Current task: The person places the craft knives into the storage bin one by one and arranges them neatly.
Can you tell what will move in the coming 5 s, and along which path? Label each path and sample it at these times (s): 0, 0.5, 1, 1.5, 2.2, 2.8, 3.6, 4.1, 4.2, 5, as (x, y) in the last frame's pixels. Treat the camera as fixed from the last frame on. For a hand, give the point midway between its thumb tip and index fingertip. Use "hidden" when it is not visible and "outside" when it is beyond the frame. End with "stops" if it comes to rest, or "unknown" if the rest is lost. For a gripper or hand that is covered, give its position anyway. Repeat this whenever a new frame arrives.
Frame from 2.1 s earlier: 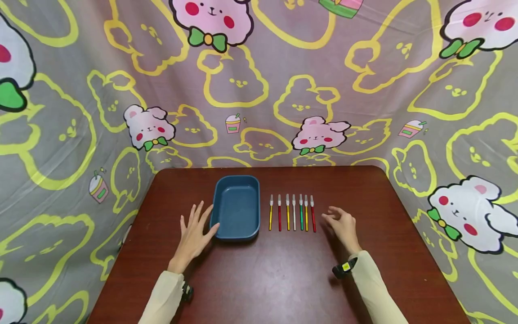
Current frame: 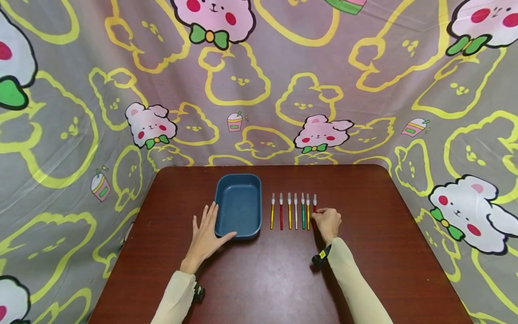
red craft knife: (315, 212) (315, 211) (308, 208) (280, 202) (249, 206) (232, 210) (227, 217) stops
right hand: (315, 214) (315, 215) (308, 209) (280, 203) (248, 207) (230, 212) (226, 221) (235, 212) (240, 208) (285, 205)

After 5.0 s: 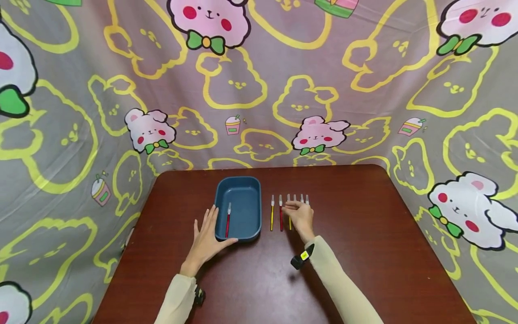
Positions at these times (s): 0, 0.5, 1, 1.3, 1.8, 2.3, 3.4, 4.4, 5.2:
gold craft knife: (308, 212) (308, 212) (309, 212) (306, 212) (306, 212) (306, 212) (305, 207) (276, 203) (255, 204)
right hand: (284, 207) (304, 211) (309, 213) (307, 214) (307, 213) (307, 213) (307, 209) (276, 203) (254, 204)

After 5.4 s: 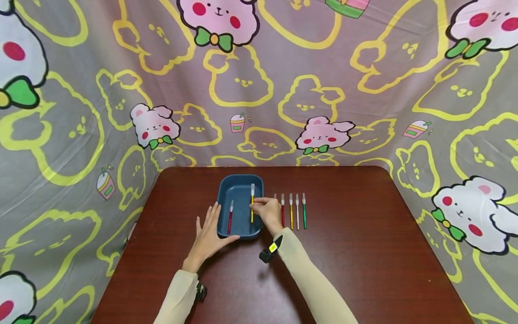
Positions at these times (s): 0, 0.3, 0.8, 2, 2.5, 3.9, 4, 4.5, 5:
gold craft knife: (253, 203) (245, 207) (237, 215) (230, 217) stops
right hand: (251, 204) (243, 209) (236, 216) (232, 217) (237, 207) (287, 203) (289, 203) (303, 207) (306, 210)

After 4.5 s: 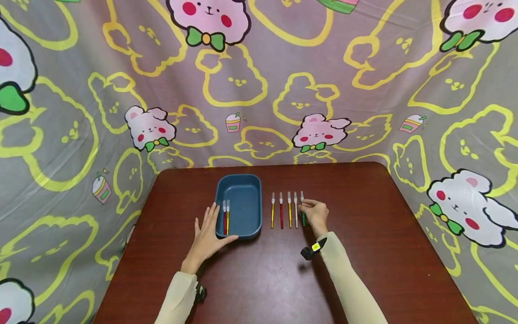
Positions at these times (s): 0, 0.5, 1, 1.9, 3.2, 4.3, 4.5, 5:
green craft knife: (303, 210) (303, 210) (302, 209) (304, 208) (271, 200) (248, 205) (243, 207) (236, 211)
right hand: (301, 205) (304, 208) (303, 210) (301, 213) (271, 199) (247, 204) (242, 207) (235, 211)

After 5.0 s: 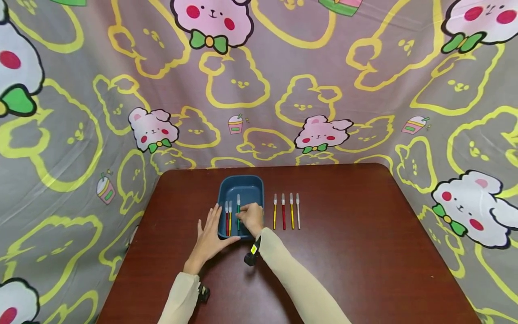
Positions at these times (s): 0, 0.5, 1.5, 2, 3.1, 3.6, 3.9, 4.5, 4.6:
right hand: (237, 212) (234, 218) (235, 217) (237, 210) (272, 199) (287, 201) (294, 203) (299, 208) (299, 208)

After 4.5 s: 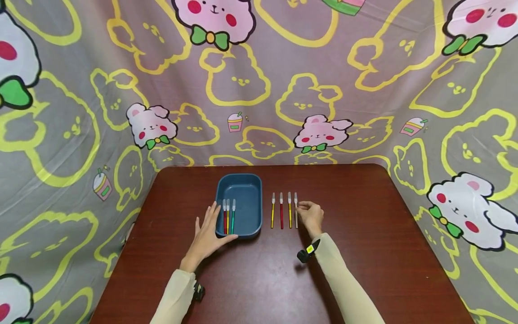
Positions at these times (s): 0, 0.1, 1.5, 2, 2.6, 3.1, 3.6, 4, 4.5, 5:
silver craft knife: (296, 210) (296, 210) (297, 209) (298, 209) (299, 203) (288, 198) (272, 197) (265, 200) (254, 202) (244, 206)
right hand: (297, 207) (297, 207) (296, 209) (298, 210) (299, 203) (286, 198) (271, 196) (264, 199) (253, 200) (242, 205)

